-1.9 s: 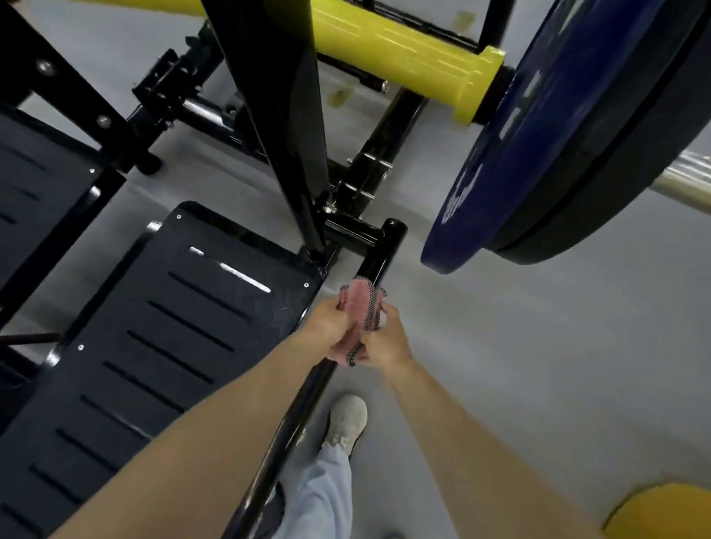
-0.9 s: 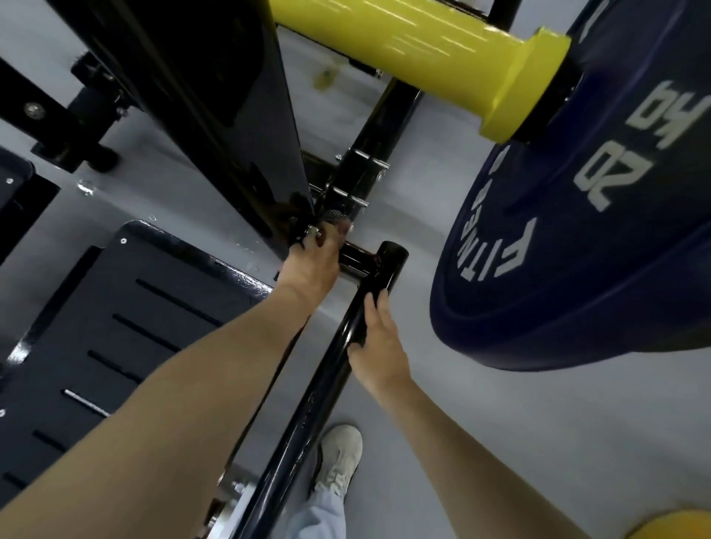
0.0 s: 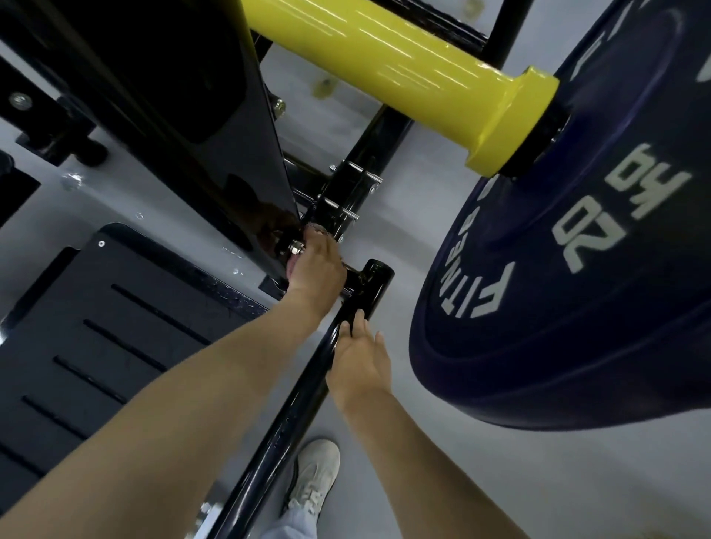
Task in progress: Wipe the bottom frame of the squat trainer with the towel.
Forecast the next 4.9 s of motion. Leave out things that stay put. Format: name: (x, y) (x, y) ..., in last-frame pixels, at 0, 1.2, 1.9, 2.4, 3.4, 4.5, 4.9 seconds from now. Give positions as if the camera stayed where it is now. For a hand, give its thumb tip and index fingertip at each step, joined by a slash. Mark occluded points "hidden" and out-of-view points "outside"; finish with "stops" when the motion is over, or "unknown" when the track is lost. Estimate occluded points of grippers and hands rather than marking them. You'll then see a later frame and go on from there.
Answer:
pink towel with checked trim: (298, 258) (344, 281) (389, 287) (315, 412) (331, 298) (300, 385) (272, 399)
left hand: (307, 268)/(320, 248) (334, 297)/(338, 272) (368, 319)/(390, 303) (279, 451)/(290, 440) (344, 300)/(337, 294) (311, 404)/(283, 368) (277, 393)/(276, 392)
right hand: (332, 357)/(345, 310) (370, 353)/(360, 327) (379, 390)/(374, 371) (380, 386)/(372, 362) (368, 384)/(363, 327) (354, 414)/(326, 354) (349, 392)/(327, 335)

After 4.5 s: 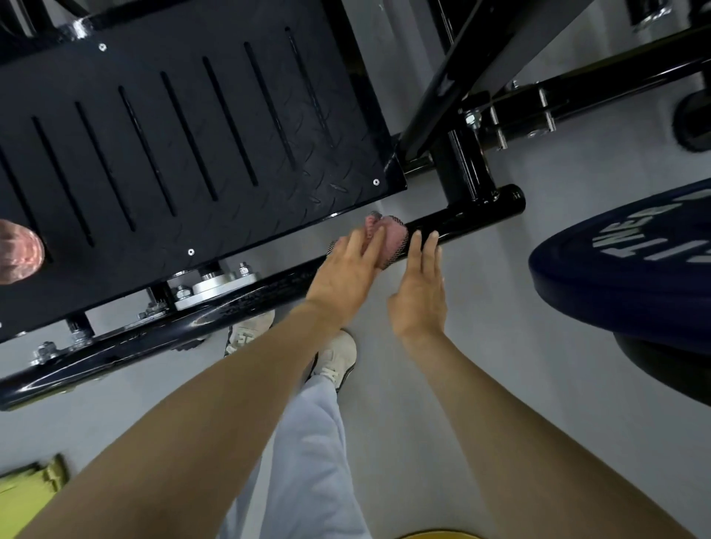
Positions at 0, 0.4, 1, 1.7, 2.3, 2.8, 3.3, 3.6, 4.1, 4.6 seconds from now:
pink towel with checked trim: (382, 238) (347, 233) (405, 242) (385, 266) (329, 276) (154, 319) (298, 259) (264, 286) (101, 331) (120, 341)
left hand: (379, 259)/(379, 214) (358, 231)/(350, 231) (362, 272)/(411, 252) (355, 289)/(378, 272) (314, 304)/(334, 288) (122, 363)/(145, 316) (292, 299)/(301, 249) (236, 346)/(256, 282) (115, 352)/(112, 338) (118, 385)/(116, 326)
right hand: (407, 292)/(423, 230) (417, 273)/(436, 215) (472, 263)/(480, 209) (467, 237)/(483, 206) (352, 265)/(368, 231) (272, 287)/(318, 252) (307, 283)/(318, 249) (304, 276)/(318, 245) (179, 329)/(194, 290) (176, 353)/(187, 310)

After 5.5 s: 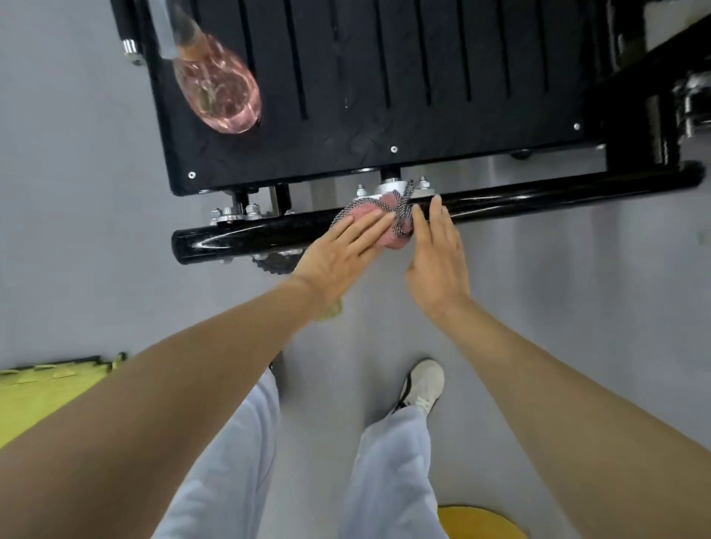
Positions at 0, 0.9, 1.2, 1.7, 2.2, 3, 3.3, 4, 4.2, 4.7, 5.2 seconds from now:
pink towel with checked trim: (380, 220) (322, 257) (253, 262) (166, 206) (199, 215) (176, 255) (178, 252) (252, 192) (291, 201) (321, 187) (57, 71)
clear pink spray bottle: (211, 76) (211, 76) (211, 76) (211, 76) (211, 76) (211, 76) (211, 76) (211, 76) (211, 76) (133, 21) outside
left hand: (358, 259)/(394, 224) (285, 267)/(315, 254) (216, 268)/(249, 250) (186, 226)/(166, 198) (205, 209)/(204, 205) (167, 269)/(183, 243) (174, 230)/(198, 236) (245, 203)/(254, 154) (205, 100)/(134, 39) outside outside
right hand: (427, 257)/(424, 197) (491, 248)/(507, 183) (417, 246)/(423, 177) (237, 246)/(244, 214) (246, 244)/(252, 215) (245, 246)/(247, 210) (246, 246)/(248, 214) (221, 175)/(237, 180) (279, 196)/(277, 179) (307, 161)/(363, 127) outside/(49, 30)

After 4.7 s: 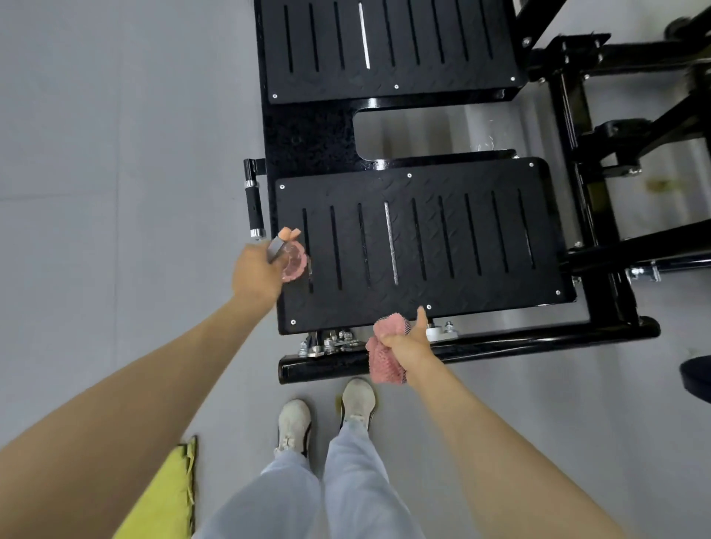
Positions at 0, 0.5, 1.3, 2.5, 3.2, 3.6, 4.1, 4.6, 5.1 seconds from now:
pink towel with checked trim: (387, 349) (265, 307) outside outside outside outside outside outside outside
clear pink spray bottle: (288, 257) (214, 230) outside outside outside outside outside outside outside
left hand: (280, 250)/(286, 255) (185, 192)/(199, 202) outside outside outside outside outside outside outside
right hand: (380, 336)/(412, 307) (258, 262)/(259, 282) outside outside outside outside outside outside outside

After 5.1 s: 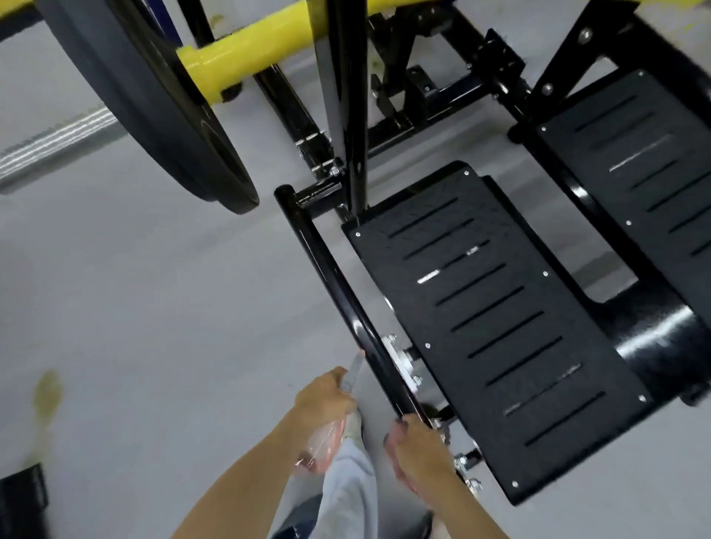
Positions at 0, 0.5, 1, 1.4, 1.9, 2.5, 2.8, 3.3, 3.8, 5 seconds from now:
pink towel with checked trim: (397, 450) outside outside outside outside (480, 493) (488, 510) (371, 338) (336, 273) (322, 179)
clear pink spray bottle: (327, 431) outside (530, 479) (560, 441) (538, 435) stops
left hand: (350, 409)/(351, 392) outside/(416, 524) (550, 493)/(554, 513) (584, 460)/(585, 472) outside (484, 509)/(486, 474) (464, 523)/(497, 494) (359, 379)/(383, 337) (317, 296)/(339, 266) (321, 184)/(318, 172)
right hand: (397, 424)/(399, 430) outside outside outside outside outside outside/(500, 526) (410, 445)/(429, 417) (388, 373)/(398, 346) (348, 310)/(358, 299)

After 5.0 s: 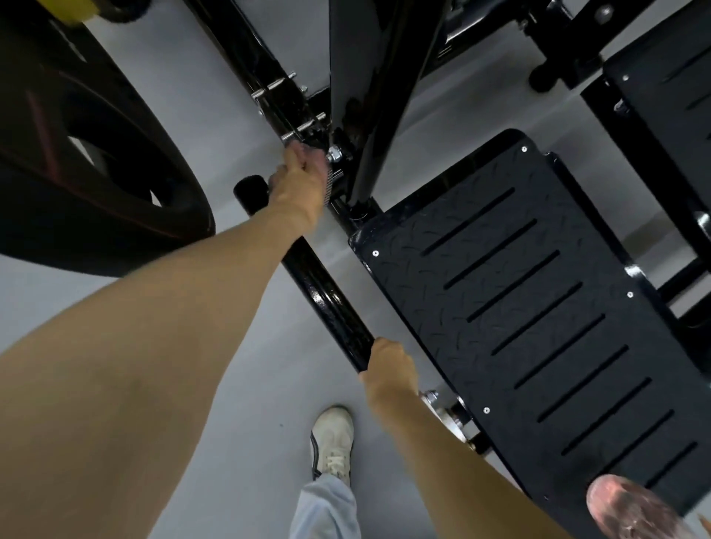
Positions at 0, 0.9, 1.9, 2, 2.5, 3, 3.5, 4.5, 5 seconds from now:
pink towel with checked trim: (311, 165) (327, 177) (423, 371) (429, 379) (365, 323) (275, 177) (279, 211) (286, 276) (369, 411)
left hand: (312, 174)/(303, 152) (319, 211)/(326, 215) (436, 405)/(435, 407) (416, 387)/(426, 387) (344, 336)/(366, 334) (266, 209)/(270, 172) (267, 158)/(259, 167) (259, 240)/(302, 258) (354, 369)/(378, 375)
right hand: (371, 370)/(381, 347) (371, 367)/(383, 341) (437, 458)/(458, 443) (427, 455)/(449, 437) (365, 365)/(383, 348) (365, 365)/(381, 350) (365, 363)/(381, 345) (370, 367)/(383, 343) (374, 391)/(395, 352)

